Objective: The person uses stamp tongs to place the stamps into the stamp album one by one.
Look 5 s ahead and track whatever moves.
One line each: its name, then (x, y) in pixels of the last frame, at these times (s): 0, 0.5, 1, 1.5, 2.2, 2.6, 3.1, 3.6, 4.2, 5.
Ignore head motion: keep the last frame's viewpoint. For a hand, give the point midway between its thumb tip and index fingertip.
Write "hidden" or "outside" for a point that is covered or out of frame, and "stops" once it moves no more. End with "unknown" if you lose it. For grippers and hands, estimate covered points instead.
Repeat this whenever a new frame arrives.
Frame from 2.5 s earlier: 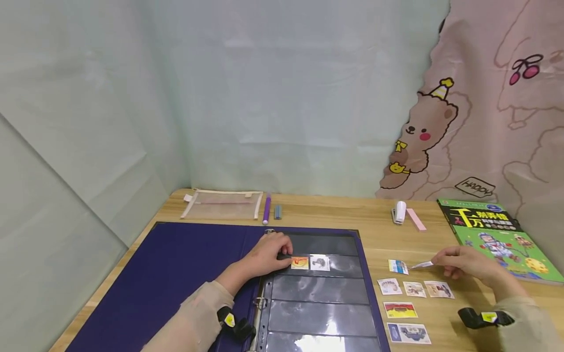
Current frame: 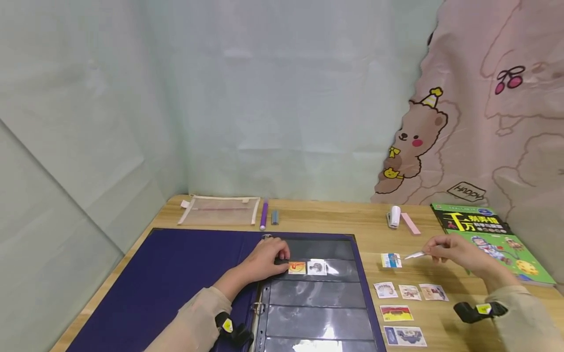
metal stamp tongs: (418, 254) (406, 247) (387, 241) (371, 241) (360, 245) (358, 245) stops
blue and white stamp: (391, 260) (379, 252) (360, 246) (346, 246) (336, 251) (335, 251) (335, 258) (337, 261) (337, 261) (335, 266)
right hand: (418, 251) (405, 244) (386, 240) (370, 240) (359, 243) (356, 244) (356, 248) (359, 248) (357, 243) (355, 246)

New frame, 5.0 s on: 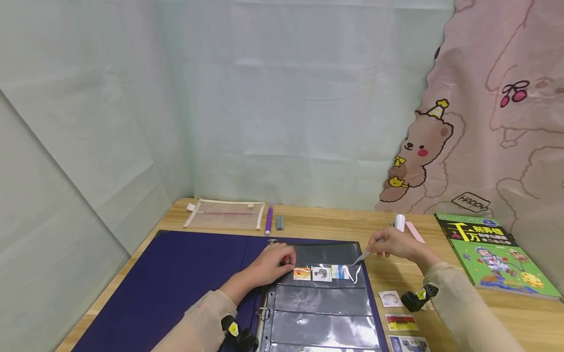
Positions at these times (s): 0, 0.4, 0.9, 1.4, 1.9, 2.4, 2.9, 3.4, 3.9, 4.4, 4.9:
metal stamp tongs: (363, 256) (360, 253) (357, 253) (355, 253) (355, 251) (351, 253) (351, 253) (349, 255) (350, 253) (353, 245) (370, 243)
right hand: (360, 252) (358, 250) (353, 251) (350, 251) (350, 248) (344, 250) (344, 250) (342, 253) (344, 249) (350, 242) (368, 243)

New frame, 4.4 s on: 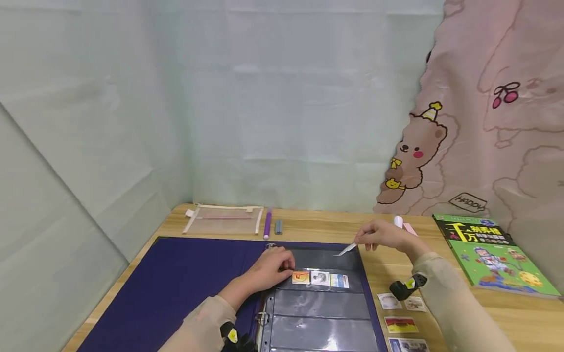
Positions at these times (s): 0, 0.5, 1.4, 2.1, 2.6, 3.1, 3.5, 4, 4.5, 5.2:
metal stamp tongs: (351, 247) (367, 245) (401, 285) (412, 290) (417, 290) (420, 290) (419, 290) (418, 290) (416, 290) (414, 292)
left hand: (283, 272) (285, 275) (284, 295) (284, 297) (283, 300) (284, 300) (286, 298) stops
right hand: (348, 244) (366, 245) (403, 286) (411, 291) (416, 289) (418, 288) (416, 288) (415, 289) stops

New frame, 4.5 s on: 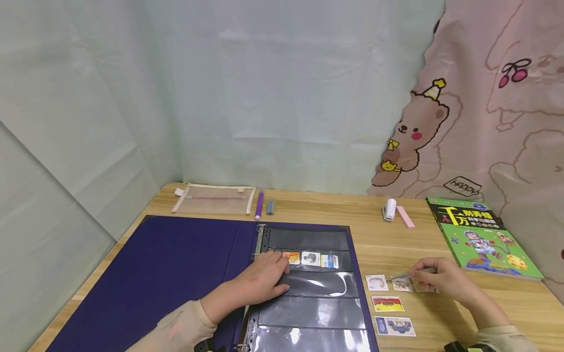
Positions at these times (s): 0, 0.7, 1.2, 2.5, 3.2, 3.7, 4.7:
metal stamp tongs: (405, 275) (404, 277) (407, 273) (367, 249) (330, 248) (318, 258) (315, 268)
white stamp with round pink design: (376, 283) (375, 284) (376, 279) (336, 258) (304, 256) (294, 266) (291, 280)
right hand: (404, 275) (402, 277) (406, 273) (364, 249) (327, 248) (316, 256) (313, 265)

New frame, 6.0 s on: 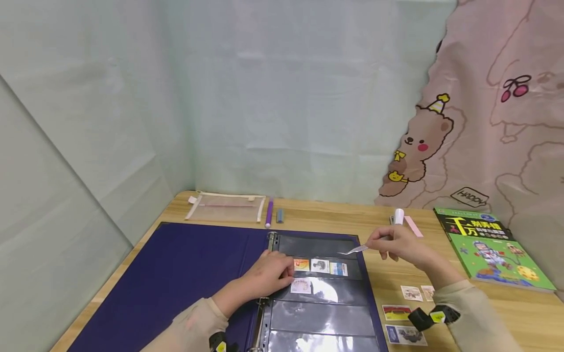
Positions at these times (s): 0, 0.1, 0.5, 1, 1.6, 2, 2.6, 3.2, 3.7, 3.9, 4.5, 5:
metal stamp tongs: (360, 248) (366, 248) (392, 252) (418, 268) (442, 284) (443, 286) (444, 286) (444, 288) (440, 286) (440, 284) (431, 284) (426, 284)
small cream stamp with reddish-brown figure: (412, 292) (412, 292) (412, 292) (412, 292) (412, 292) (412, 292) (412, 292) (412, 292) (409, 289) (408, 289) (403, 290) (399, 291)
right hand: (360, 247) (366, 246) (392, 251) (420, 268) (444, 284) (446, 285) (449, 286) (448, 288) (443, 285) (441, 282) (432, 280) (426, 281)

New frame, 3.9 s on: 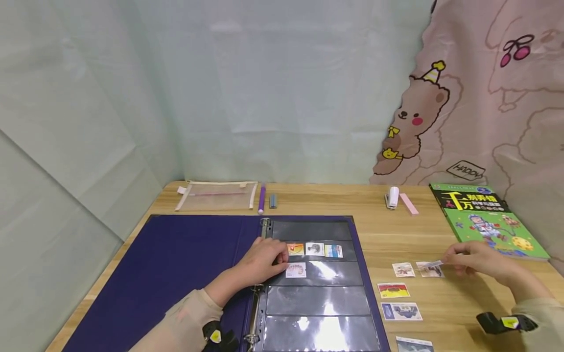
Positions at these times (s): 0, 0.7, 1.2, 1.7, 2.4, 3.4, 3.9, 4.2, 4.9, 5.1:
metal stamp tongs: (435, 263) (426, 264) (421, 264) (418, 263) (425, 254) (387, 239) (363, 240) (350, 241) (339, 245) (340, 249)
small cream stamp with reddish-brown figure: (403, 270) (398, 271) (394, 272) (391, 272) (394, 263) (357, 248) (334, 249) (323, 250) (314, 254) (315, 260)
right hand: (437, 261) (427, 260) (422, 260) (417, 260) (426, 250) (387, 235) (362, 237) (350, 239) (337, 243) (338, 246)

